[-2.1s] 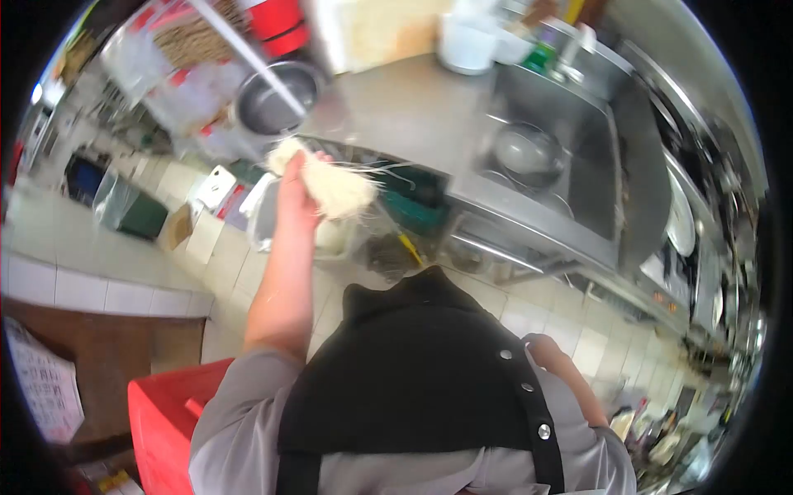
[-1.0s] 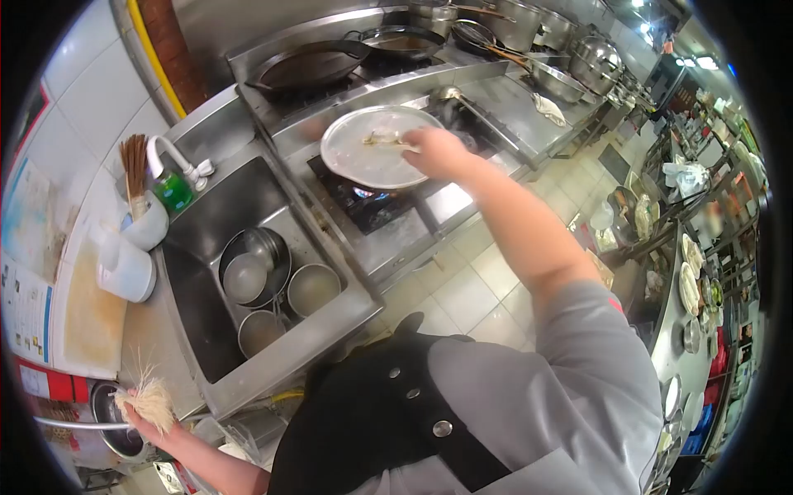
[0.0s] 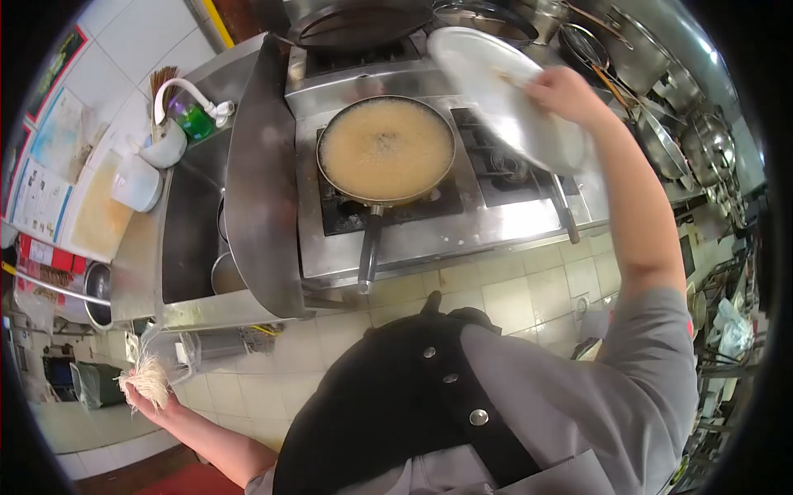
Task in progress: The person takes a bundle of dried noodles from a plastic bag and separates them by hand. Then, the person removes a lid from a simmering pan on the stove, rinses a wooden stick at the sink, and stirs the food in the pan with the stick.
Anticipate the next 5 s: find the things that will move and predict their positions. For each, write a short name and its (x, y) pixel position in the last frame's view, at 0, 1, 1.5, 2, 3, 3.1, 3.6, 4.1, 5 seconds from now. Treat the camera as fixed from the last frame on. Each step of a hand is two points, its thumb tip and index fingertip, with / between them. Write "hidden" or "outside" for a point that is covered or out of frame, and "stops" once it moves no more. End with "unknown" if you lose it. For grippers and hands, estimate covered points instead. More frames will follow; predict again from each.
bundle of dried noodles: (147, 381) (226, 452) outside (319, 488) (254, 437) (251, 429) (228, 388) stops
round metal pan lid: (508, 97) (597, 153) stops
long metal ladle: (558, 192) (558, 192) (558, 192) (558, 192) (499, 126) (482, 137) (458, 156) (466, 134) (457, 164)
left hand: (127, 384)/(130, 372) (201, 472)/(197, 455) outside (297, 491)/(295, 482) (226, 439)/(230, 427) (224, 430)/(228, 419) (203, 386)/(208, 375) (194, 380)/(199, 368) (200, 385)/(205, 373)
right hand: (528, 90)/(538, 100) (597, 137)/(607, 141) (556, 92)/(551, 86) (555, 202)/(569, 195) (545, 173)/(534, 154) (532, 181)/(521, 165) (521, 194)/(510, 193) (520, 181)/(509, 153) (520, 200)/(504, 199)

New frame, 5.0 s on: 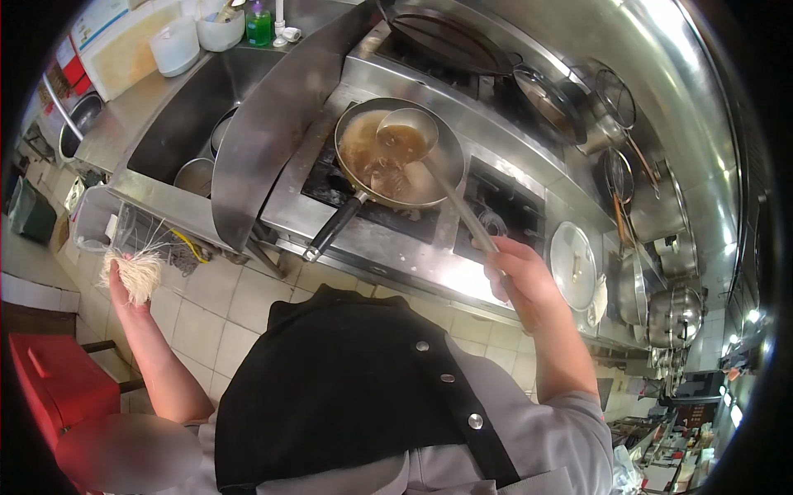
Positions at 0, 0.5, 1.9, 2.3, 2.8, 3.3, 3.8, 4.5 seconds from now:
bundle of dried noodles: (135, 273) (134, 266) (128, 248) (132, 257) (138, 270) (147, 288) (132, 343) (101, 364)
long metal ladle: (456, 198) (477, 192) (498, 209) (552, 254) (545, 260) stops
left hand: (114, 261)/(124, 252) (112, 253)/(121, 245) (130, 231)/(137, 225) (204, 187)/(211, 184) (218, 210)/(223, 206) (153, 264)/(163, 254) (109, 343)/(114, 328) (82, 359)/(87, 351)
right hand: (494, 257)/(480, 249) (502, 257)/(506, 235) (520, 297)/(529, 264) (540, 304)/(554, 291) (578, 281)/(588, 277) (588, 259)/(594, 263) (597, 246)/(601, 245) (148, 45)/(165, 33)

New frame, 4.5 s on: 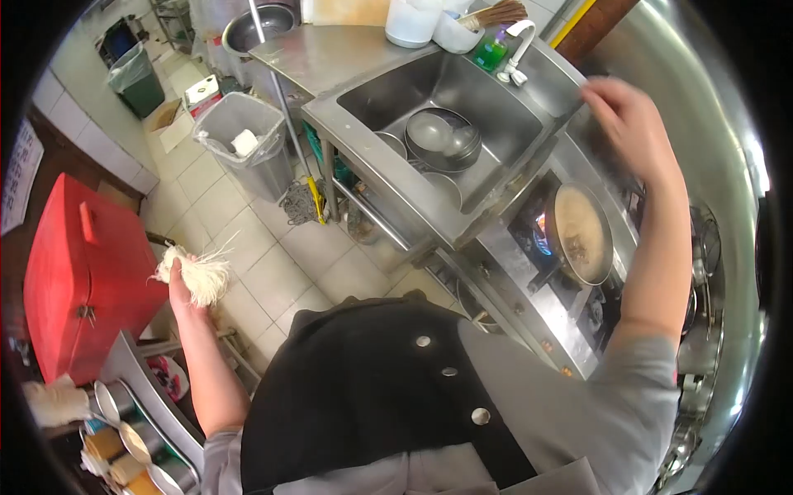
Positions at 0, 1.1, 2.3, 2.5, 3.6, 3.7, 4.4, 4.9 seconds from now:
bundle of dried noodles: (198, 276) (134, 210) (145, 117) (150, 115) (170, 102) (171, 99) (175, 93) (174, 93)
wooden stick: hidden outside (514, 66) (512, 62) (480, 89) (481, 89) (487, 81) (484, 76)
left hand: (175, 259)/(185, 253) (114, 191)/(123, 193) (140, 94)/(149, 97) (143, 95)/(150, 98) (170, 78)/(177, 84) (171, 76)/(177, 82) (173, 70)/(181, 75) (172, 70)/(177, 75)
right hand: (593, 95)/(590, 89) (444, 4)/(451, 10) (515, 75)/(519, 79) (512, 74)/(518, 72) (491, 65)/(482, 66) (494, 68)/(485, 66) (491, 74)/(486, 69) (484, 74)/(482, 70)

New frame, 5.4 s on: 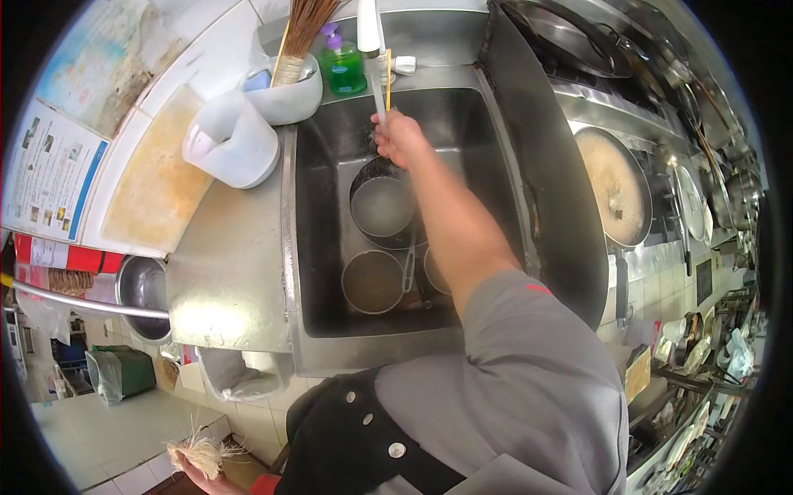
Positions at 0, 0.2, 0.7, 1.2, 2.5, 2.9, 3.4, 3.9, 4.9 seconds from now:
bundle of dried noodles: (200, 455) (200, 462) (215, 482) (223, 459) (307, 485) (319, 483) (325, 483) (322, 480) (322, 477)
wooden stick: (388, 89) (411, 53) (422, 40) (322, 247) (715, 201) (672, 190) (645, 180) (640, 180) (642, 170)
left hand: (178, 456)/(178, 444) (177, 460)/(180, 449) (188, 480)/(190, 468) (198, 446)/(203, 443) (281, 487)/(285, 475) (295, 491)/(297, 478) (302, 487)/(305, 475) (300, 484)/(300, 472) (297, 481)/(299, 470)
right hand: (380, 115)/(372, 117) (412, 86)/(410, 87) (404, 58)/(405, 72) (328, 276)/(330, 276) (712, 198)/(709, 196) (670, 194)/(665, 189) (644, 189)/(638, 183) (641, 189)/(636, 185) (640, 174)/(635, 174)

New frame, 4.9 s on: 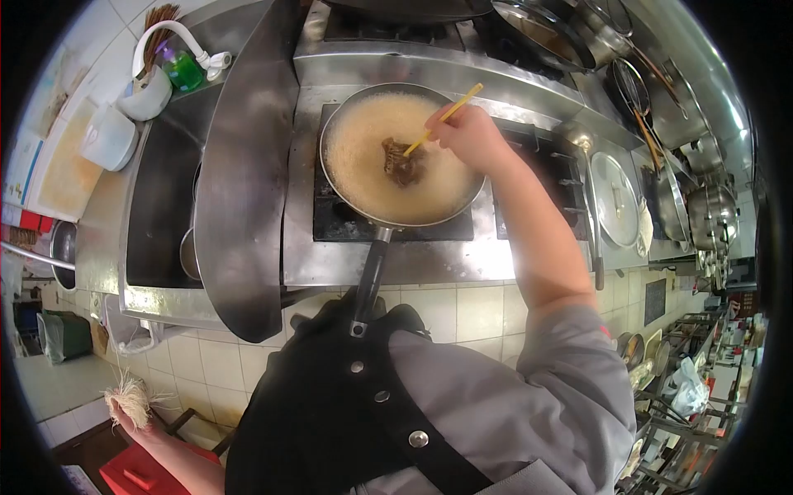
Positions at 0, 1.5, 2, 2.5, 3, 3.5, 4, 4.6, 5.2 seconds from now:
wooden stick: (442, 120) (402, 132) (393, 136) (394, 119) (393, 125) (412, 134) (409, 128) (378, 130) (395, 150)
right hand: (432, 126)/(432, 128) (397, 144)/(399, 145) (387, 142)/(400, 151) (390, 135)/(396, 139) (388, 142)/(396, 143) (407, 143)/(399, 145) (404, 129)/(402, 133) (385, 146)/(394, 145) (402, 156)/(399, 152)

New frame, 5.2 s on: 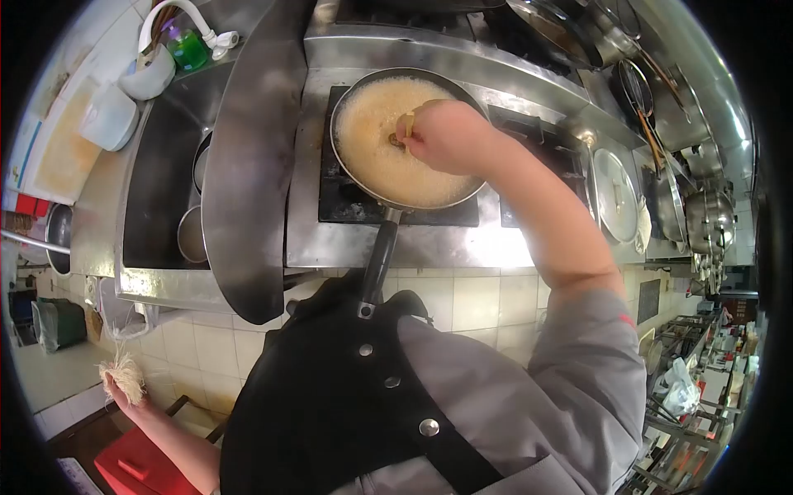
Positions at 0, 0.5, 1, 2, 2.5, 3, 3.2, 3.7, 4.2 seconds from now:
wooden stick: (409, 131) (441, 97) (445, 97) (446, 95) (449, 100) (439, 110) (446, 95) (448, 87) (420, 108)
right hand: (416, 137)/(413, 133) (438, 105)/(435, 102) (443, 108)/(440, 106) (441, 108)/(444, 108) (447, 110)/(444, 109) (434, 121)/(435, 120) (439, 109)/(439, 109) (440, 90)/(447, 96) (420, 114)/(422, 111)

